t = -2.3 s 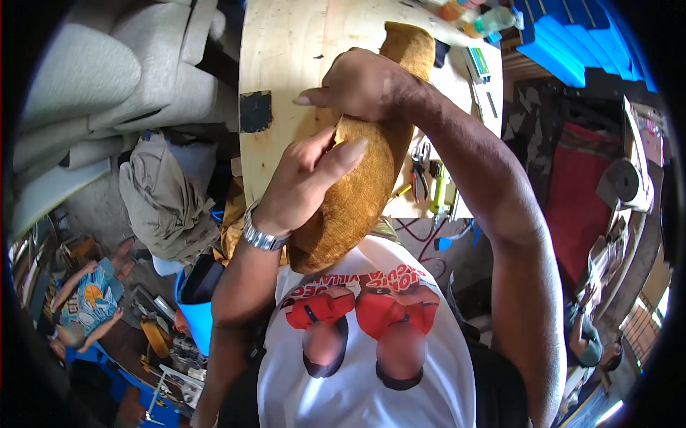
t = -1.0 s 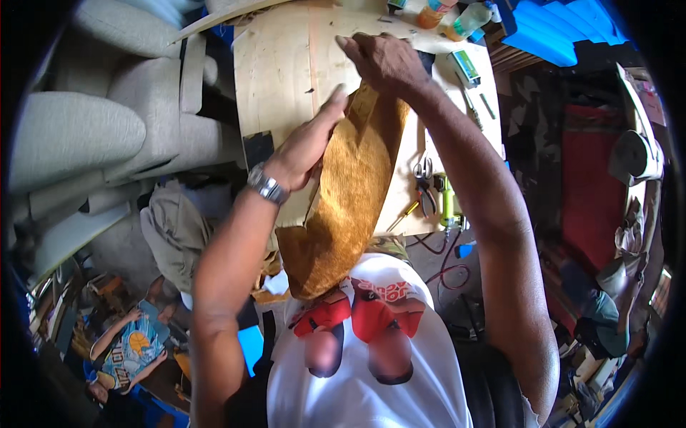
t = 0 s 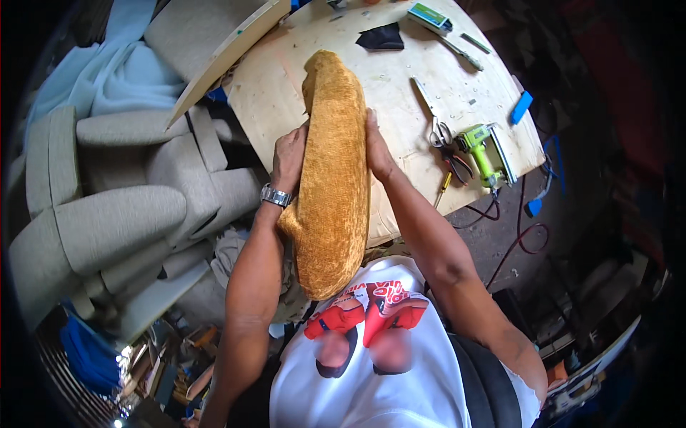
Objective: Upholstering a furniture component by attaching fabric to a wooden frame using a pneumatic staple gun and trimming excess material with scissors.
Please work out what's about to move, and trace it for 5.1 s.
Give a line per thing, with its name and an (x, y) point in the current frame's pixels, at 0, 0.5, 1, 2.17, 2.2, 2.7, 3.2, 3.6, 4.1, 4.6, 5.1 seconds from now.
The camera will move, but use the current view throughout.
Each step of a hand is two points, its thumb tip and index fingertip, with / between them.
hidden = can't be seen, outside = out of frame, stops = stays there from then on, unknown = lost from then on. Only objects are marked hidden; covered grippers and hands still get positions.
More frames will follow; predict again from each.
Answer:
wooden panel covered in golden fabric: (332, 171) (356, 151) (320, 179) (350, 196) (349, 195) (350, 205) (353, 210) (349, 197) (344, 183) (326, 211) (315, 229)
green pneumatic staple gun: (482, 152) (482, 152) (474, 140) outside outside (298, 74) (286, 99) (369, 69) (490, 139) (471, 153) (471, 153)
left hand: (304, 128)/(307, 125) (315, 140)/(327, 129) (316, 126)/(313, 143) (344, 117)/(346, 137) (344, 117)/(347, 135) (342, 120)/(353, 128) (347, 130)/(351, 119) (337, 126)/(344, 131) (275, 206)/(318, 219) (268, 251)/(308, 238) (260, 255)/(309, 245)
right hand: (368, 113)/(356, 110) (267, 248)/(278, 177) (476, 156)/(486, 147) outside outside (298, 81)/(279, 40) (279, 101)/(267, 67) (371, 101)/(366, 68) (493, 166)/(500, 139) (341, 148)/(330, 131) (286, 227)/(300, 218)

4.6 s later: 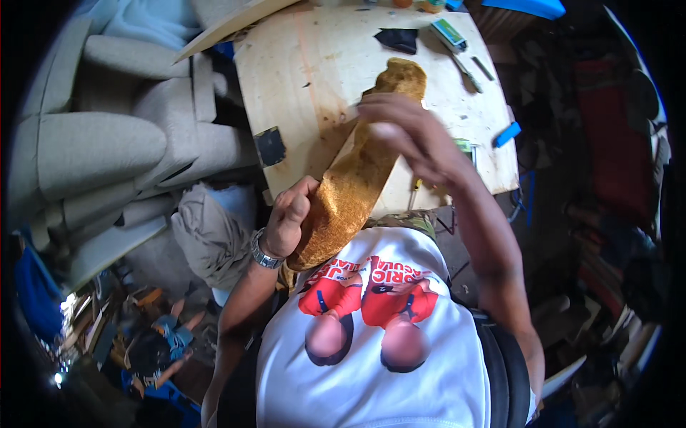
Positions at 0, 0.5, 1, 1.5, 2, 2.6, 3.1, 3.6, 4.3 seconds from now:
wooden panel covered in golden fabric: (354, 177) (337, 190) (342, 187) (345, 181) (333, 181) (363, 185) (347, 169) (334, 166) (324, 141)
left hand: (298, 199)/(324, 199) (283, 204)/(321, 206) (305, 218)/(322, 213) (338, 192)/(326, 203) (295, 191)/(307, 205) (348, 156)/(354, 176) (324, 132)/(352, 140) (255, 184)/(304, 169) (308, 148)/(331, 153)
right hand: (382, 129)/(372, 112) (308, 184)/(317, 180) (317, 180)/(322, 177) (311, 173)/(320, 171) (306, 157)/(321, 156) (455, 146)/(442, 140) (396, 139)/(376, 120) (366, 202)/(372, 153) (276, 221)/(345, 139)

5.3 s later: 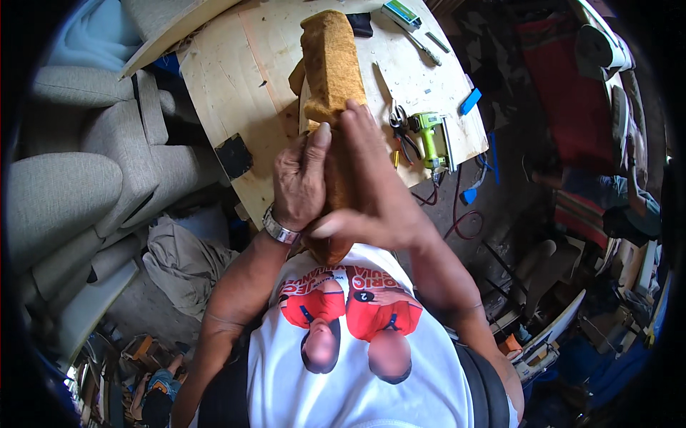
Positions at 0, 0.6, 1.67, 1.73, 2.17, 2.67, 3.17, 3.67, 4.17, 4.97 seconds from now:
wooden panel covered in golden fabric: (334, 123) (339, 120) (339, 126) (339, 125) (317, 136) (335, 128) (321, 108) (335, 106) (332, 134) (319, 151)
green pneumatic staple gun: (431, 138) (431, 138) (431, 138) (431, 138) (431, 138) (431, 138) (434, 129) (493, 70) outside (256, 45)
left hand: (317, 130)/(338, 137) (266, 115)/(324, 116) (320, 77)/(310, 90) (319, 77)/(310, 86) (293, 97)/(288, 81) (268, 97)/(280, 95) (293, 79)/(280, 98) (310, 67)/(306, 89) (328, 52)/(330, 75) (322, 79)/(324, 71)
right hand: (334, 204)/(361, 111) (316, 236)/(325, 171) (375, 73)/(362, 52) (370, 82)/(354, 54) (335, 303)/(291, 247) (374, 211)/(338, 186) (424, 143)/(432, 143) (496, 93)/(502, 74) outside (288, 17)/outside

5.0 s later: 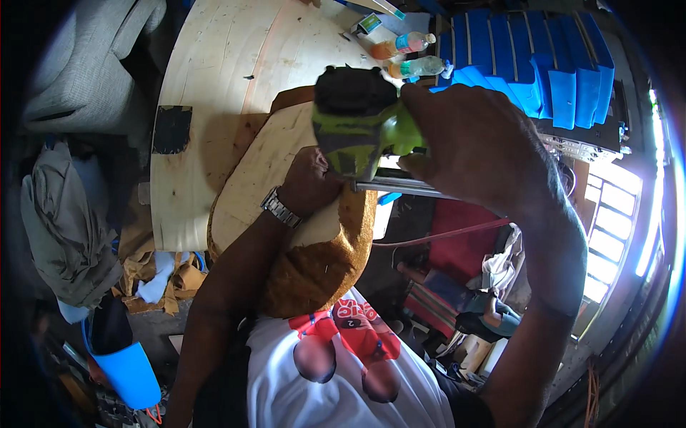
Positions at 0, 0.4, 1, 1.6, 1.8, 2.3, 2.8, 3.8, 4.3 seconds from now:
wooden panel covered in golden fabric: (313, 219) (335, 200) (336, 200) (308, 197) (298, 199) (314, 202) (326, 202) (287, 161) (303, 154)
green pneumatic staple gun: (370, 128) (468, 174) (487, 204) (420, 148) (381, 144) (414, 129) (454, 153) (396, 182) (361, 192)
left hand: (352, 166)/(356, 159) (331, 155)/(323, 175) (341, 187)/(328, 200) (338, 196)/(327, 203) (335, 199)/(325, 206) (363, 256)/(326, 232) (352, 209)/(333, 223) (231, 154)/(235, 167) (262, 124)/(258, 148)
right hand: (421, 152)/(423, 111) (474, 203)/(480, 176) (485, 233)/(498, 202) (447, 186)/(463, 129) (422, 185)/(432, 117) (452, 163)/(466, 119) (469, 186)/(487, 144) (398, 202)/(400, 186) (350, 205)/(361, 192)

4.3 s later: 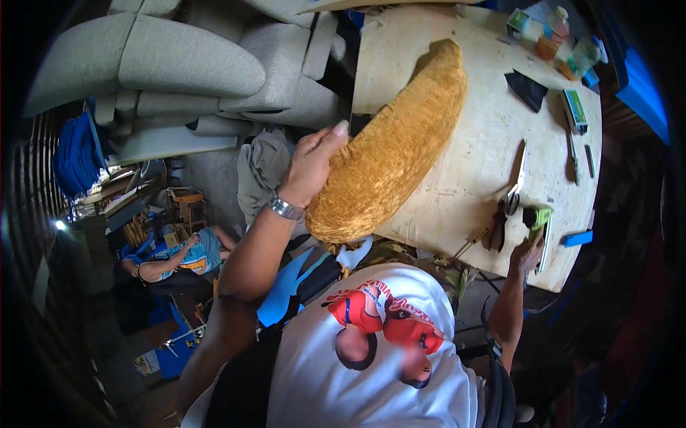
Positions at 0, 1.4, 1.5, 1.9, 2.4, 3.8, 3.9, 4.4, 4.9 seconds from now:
wooden panel covered in golden fabric: (394, 148) (353, 148) (364, 162) (378, 176) (373, 181) (387, 154) (388, 150) (386, 151) (391, 169)
green pneumatic staple gun: (538, 225) (525, 233) stops
left hand: (341, 123)/(353, 141) (307, 152)/(349, 180) (300, 138)/(364, 158) (345, 148)/(354, 174) (344, 147)/(366, 152) (347, 137)/(372, 151) (354, 136)/(374, 149) (330, 124)/(349, 135) (341, 137)/(362, 144)
right hand: (528, 240)/(542, 226) (306, 177)/(377, 131) (338, 149)/(383, 118) (367, 115)/(385, 95) (380, 100)/(402, 78) (421, 156)/(458, 119) (354, 195)/(416, 133) (273, 259)/(284, 211) (418, 140)/(408, 115)

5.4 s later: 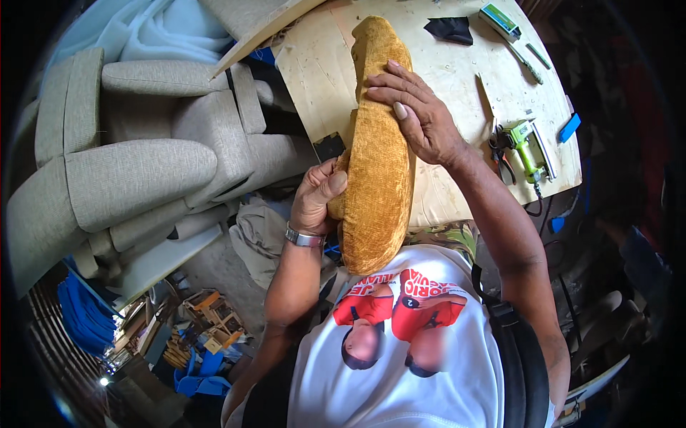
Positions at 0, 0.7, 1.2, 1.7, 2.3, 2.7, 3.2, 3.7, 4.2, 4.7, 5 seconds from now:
wooden panel covered in golden fabric: (378, 155) (379, 154) (370, 145) (348, 151) (295, 152) (305, 141) (317, 160) (312, 141) (290, 149) (330, 125) (345, 118)
left hand: (338, 176)/(357, 157) (348, 174)/(358, 168) (332, 164)/(353, 170) (264, 210)/(280, 184) (322, 226)/(277, 225) (318, 233)/(299, 234) (361, 192)/(290, 195) (360, 198)/(303, 201) (329, 181)/(267, 185) (377, 186)/(312, 181) (384, 191)/(323, 193)
right hand: (396, 107)/(374, 93) (399, 110)/(377, 94) (383, 283)/(353, 221) (347, 213)/(317, 203) (364, 258)/(320, 249) (334, 218)/(284, 202) (319, 133)/(273, 133) (362, 189)/(321, 197) (308, 189)/(269, 174) (349, 177)/(318, 151) (376, 128)/(328, 133)

